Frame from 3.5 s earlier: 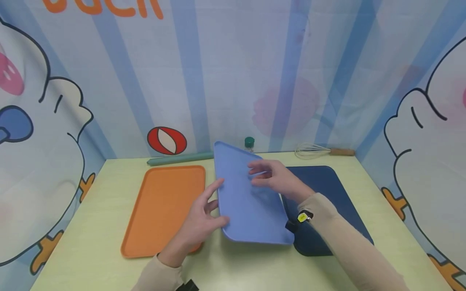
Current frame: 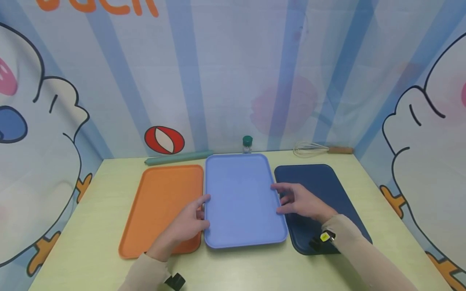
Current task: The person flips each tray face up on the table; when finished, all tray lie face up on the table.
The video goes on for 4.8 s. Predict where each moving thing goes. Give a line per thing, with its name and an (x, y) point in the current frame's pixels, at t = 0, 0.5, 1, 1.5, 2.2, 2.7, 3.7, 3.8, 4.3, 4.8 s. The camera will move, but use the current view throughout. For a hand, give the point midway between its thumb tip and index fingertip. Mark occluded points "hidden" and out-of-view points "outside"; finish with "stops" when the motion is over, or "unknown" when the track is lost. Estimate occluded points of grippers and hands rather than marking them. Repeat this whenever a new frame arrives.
left hand: (212, 203) (212, 204) (214, 205) (216, 205) (218, 205) (219, 206) (224, 203) (225, 201) (246, 200) (271, 208)
right hand: (270, 194) (270, 195) (270, 195) (269, 197) (269, 198) (269, 199) (275, 196) (278, 195) (294, 189) (308, 182)

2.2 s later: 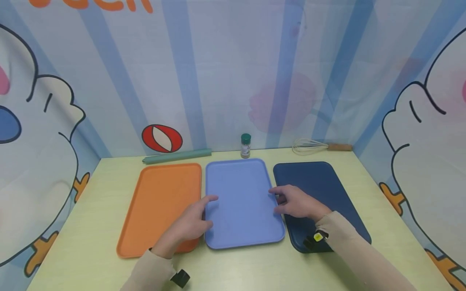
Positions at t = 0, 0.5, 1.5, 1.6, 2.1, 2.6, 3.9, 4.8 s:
left hand: (216, 204) (217, 204) (222, 201) (224, 200) (244, 198) (269, 206) (302, 214) (302, 213)
right hand: (268, 196) (267, 197) (274, 194) (276, 193) (292, 186) (307, 180) (326, 179) (327, 176)

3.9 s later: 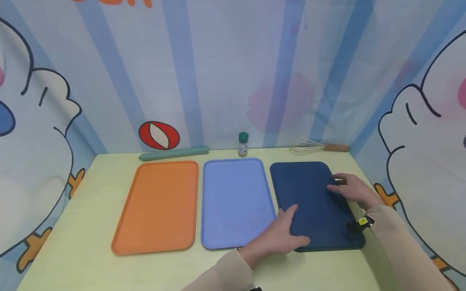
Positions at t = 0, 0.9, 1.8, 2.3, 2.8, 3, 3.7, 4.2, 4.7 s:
dark navy tray: (314, 203) (314, 203) (314, 202) (314, 201) (317, 199) (318, 199) (322, 195) stops
left hand: (297, 214) (298, 213) (299, 208) (299, 204) stops
right hand: (322, 179) (323, 176) (323, 175) (327, 174) (333, 169) (335, 168) (338, 169) stops

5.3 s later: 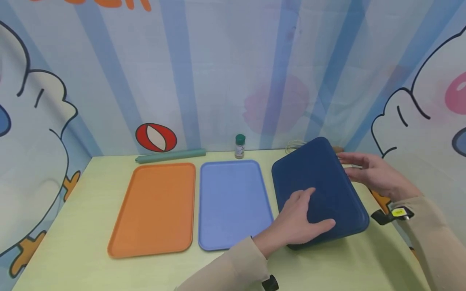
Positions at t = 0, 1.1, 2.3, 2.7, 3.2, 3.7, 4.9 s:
left hand: (316, 197) (333, 178) (318, 172) (314, 176) (311, 179) (304, 184) (295, 187)
right hand: (329, 161) (321, 155) (307, 149) (300, 151) (298, 153) (294, 156) (286, 163)

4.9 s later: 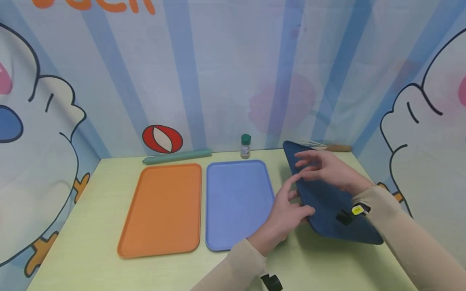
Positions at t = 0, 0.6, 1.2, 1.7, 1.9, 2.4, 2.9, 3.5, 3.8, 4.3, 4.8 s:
dark navy tray: (328, 193) (323, 192) (320, 193) (318, 194) (317, 194) (318, 197) stops
left hand: (302, 187) (298, 190) (293, 192) (290, 194) (289, 197) (286, 201) (287, 201) (289, 202) (292, 202) (295, 203) (297, 205)
right hand: (293, 163) (315, 168) (326, 179) (336, 183) stops

